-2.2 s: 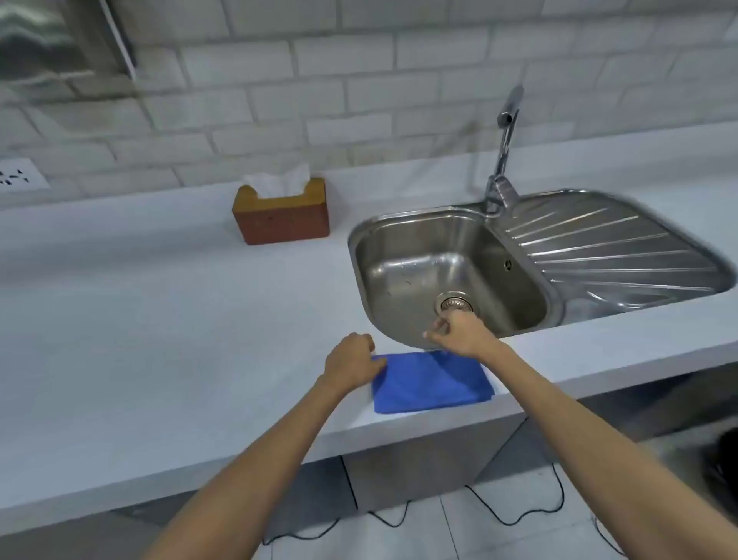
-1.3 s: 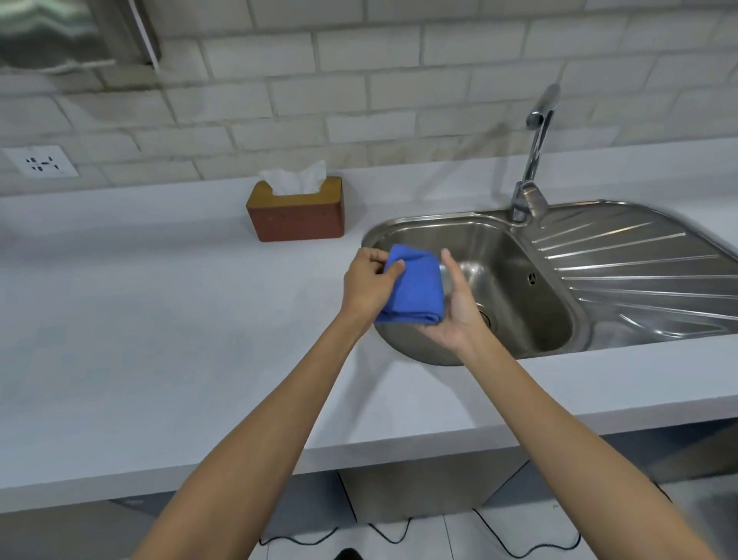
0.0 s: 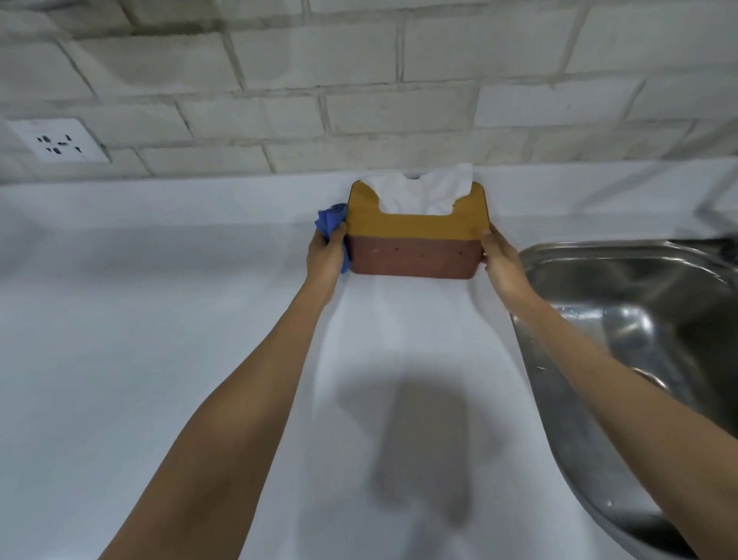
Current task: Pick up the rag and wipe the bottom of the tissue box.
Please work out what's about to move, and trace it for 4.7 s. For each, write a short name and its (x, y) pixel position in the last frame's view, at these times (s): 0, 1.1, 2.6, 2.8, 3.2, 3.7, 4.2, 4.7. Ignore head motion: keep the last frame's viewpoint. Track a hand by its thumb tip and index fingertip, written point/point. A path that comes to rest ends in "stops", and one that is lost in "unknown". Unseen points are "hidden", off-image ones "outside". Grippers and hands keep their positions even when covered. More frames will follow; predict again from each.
blue rag: (333, 226) (300, 275) (326, 284) (334, 294) (332, 275) (346, 282) (382, 281) (392, 282)
red-brown tissue box with yellow lid: (416, 229) (411, 324) (420, 309) (420, 309) (420, 307) (418, 306) (414, 304) (414, 299)
left hand: (342, 226)/(341, 228) (316, 270)/(319, 276) (352, 292)/(346, 248) (383, 304)/(369, 263) (363, 259)/(352, 221) (388, 281)/(381, 244) (423, 288)/(420, 253) (435, 295)/(434, 258)
right hand: (481, 226)/(476, 221) (461, 383)/(498, 263) (472, 353)/(488, 279) (471, 353)/(488, 276) (469, 353)/(489, 276) (469, 352)/(486, 274) (469, 355)/(485, 273) (467, 354)/(489, 263)

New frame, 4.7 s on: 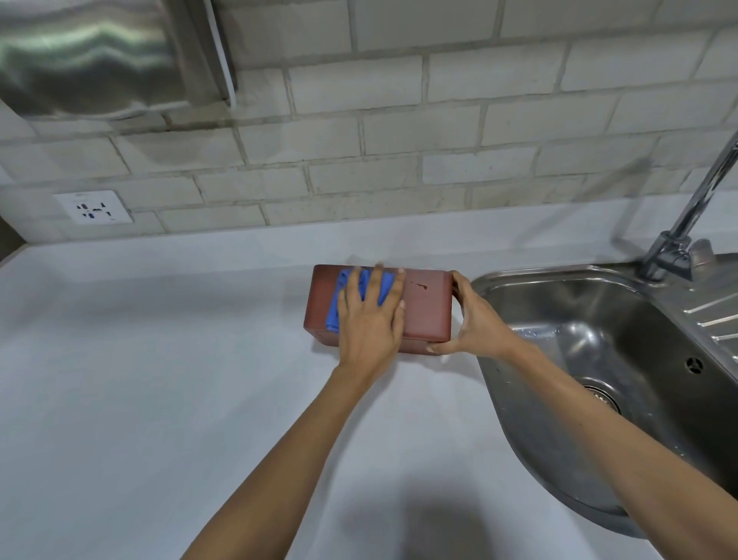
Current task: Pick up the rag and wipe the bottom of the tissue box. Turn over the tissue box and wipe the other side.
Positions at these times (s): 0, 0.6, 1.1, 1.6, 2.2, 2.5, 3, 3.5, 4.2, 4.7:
blue rag: (362, 297) (382, 316) (391, 314) (342, 295) (387, 300) (306, 305) (385, 338) (356, 387) (323, 361) (327, 390)
red-brown tissue box with yellow lid: (379, 308) (378, 310) (377, 311) (377, 312) (377, 310) (380, 309) (387, 312) (382, 341) (387, 341) (381, 330)
left hand: (395, 304)/(393, 276) (408, 332)/(408, 304) (417, 328)/(418, 302) (368, 291)/(359, 260) (406, 315)/(409, 284) (326, 292)/(302, 273) (382, 320)/(353, 315) (370, 356)/(352, 353) (345, 343)/(339, 319) (312, 362)/(304, 354)
right hand: (426, 352)/(438, 281) (425, 351)/(435, 284) (424, 351)/(435, 283) (425, 351)/(433, 283) (423, 352)/(435, 279) (422, 352)/(436, 282) (403, 366)/(432, 302) (390, 410)/(389, 364) (481, 264)/(471, 274) (451, 255)/(429, 269)

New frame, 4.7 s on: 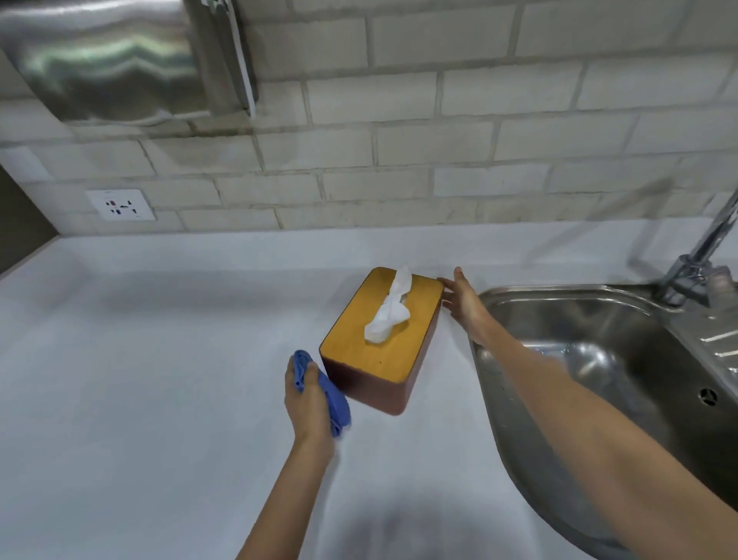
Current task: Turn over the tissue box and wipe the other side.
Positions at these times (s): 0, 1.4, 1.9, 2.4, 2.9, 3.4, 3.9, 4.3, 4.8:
blue rag: (324, 394) (318, 351) (333, 315) (342, 326) (350, 319) (363, 330) (372, 339) (391, 320) (405, 320)
red-brown tissue box with yellow lid: (383, 338) (408, 343) (410, 329) (413, 331) (410, 328) (406, 328) stops
left hand: (312, 365)/(305, 357) (338, 322)/(327, 332) (319, 289)/(343, 295) (367, 336)/(362, 302) (381, 326)/(377, 295) (391, 344)/(392, 313) (397, 357)/(399, 323) (416, 333)/(414, 304) (437, 333)/(429, 302)
right hand: (456, 268)/(435, 280) (468, 294)/(443, 316) (467, 287)/(438, 305) (466, 292)/(439, 308) (461, 292)/(440, 308) stops

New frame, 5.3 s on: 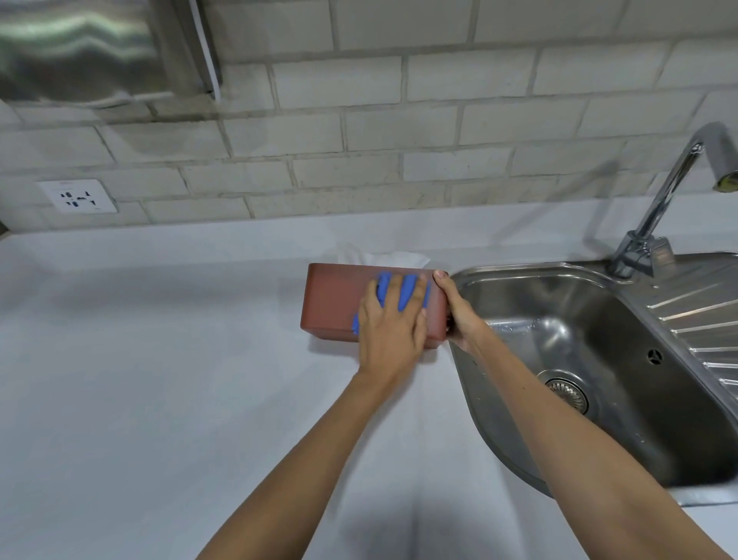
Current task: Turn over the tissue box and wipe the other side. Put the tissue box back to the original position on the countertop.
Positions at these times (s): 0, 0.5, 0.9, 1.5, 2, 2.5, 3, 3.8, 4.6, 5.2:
blue rag: (393, 299) (407, 312) (399, 300) (404, 303) (333, 290) (373, 322) (340, 334) (476, 404) (574, 526) (584, 540)
red-brown tissue box with yellow lid: (376, 305) (375, 304) (372, 300) (375, 302) (375, 305) (380, 303) (386, 318) (385, 325) stops
left hand: (414, 308)/(413, 281) (428, 323)/(426, 295) (425, 307)/(418, 279) (433, 305)/(421, 273) (357, 284)/(341, 258) (419, 309)/(353, 293) (359, 332)/(334, 327) (467, 353)/(522, 389) (521, 487)/(505, 517) (532, 508)/(491, 497)
right hand: (431, 270)/(414, 293) (430, 270)/(412, 295) (428, 273)/(411, 297) (431, 274)/(412, 302) (431, 278)/(420, 297) (419, 305)/(431, 307) (390, 339)/(438, 324) (482, 413)/(481, 394) (657, 526)/(672, 558) (682, 546)/(646, 501)

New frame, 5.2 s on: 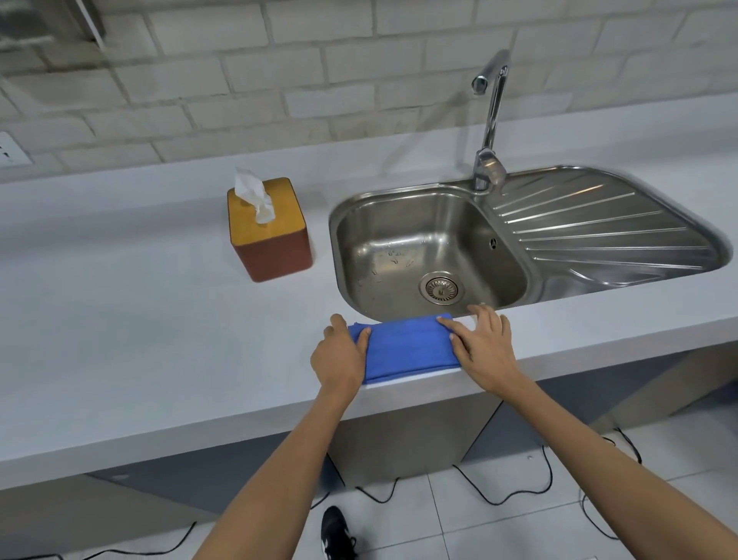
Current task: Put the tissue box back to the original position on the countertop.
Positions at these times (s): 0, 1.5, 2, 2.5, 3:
blue rag: (407, 349) (391, 340) hidden hidden hidden
red-brown tissue box with yellow lid: (270, 227) (261, 207) (266, 185) (266, 179) (263, 177)
left hand: (362, 325)/(341, 327) (215, 201)/(200, 217) (202, 151)/(209, 172) (203, 142)/(218, 163) (217, 147)/(213, 159)
right hand: (457, 334)/(445, 317) (301, 168)/(316, 178) (302, 153)/(305, 171) (302, 146)/(299, 166) (301, 143)/(321, 158)

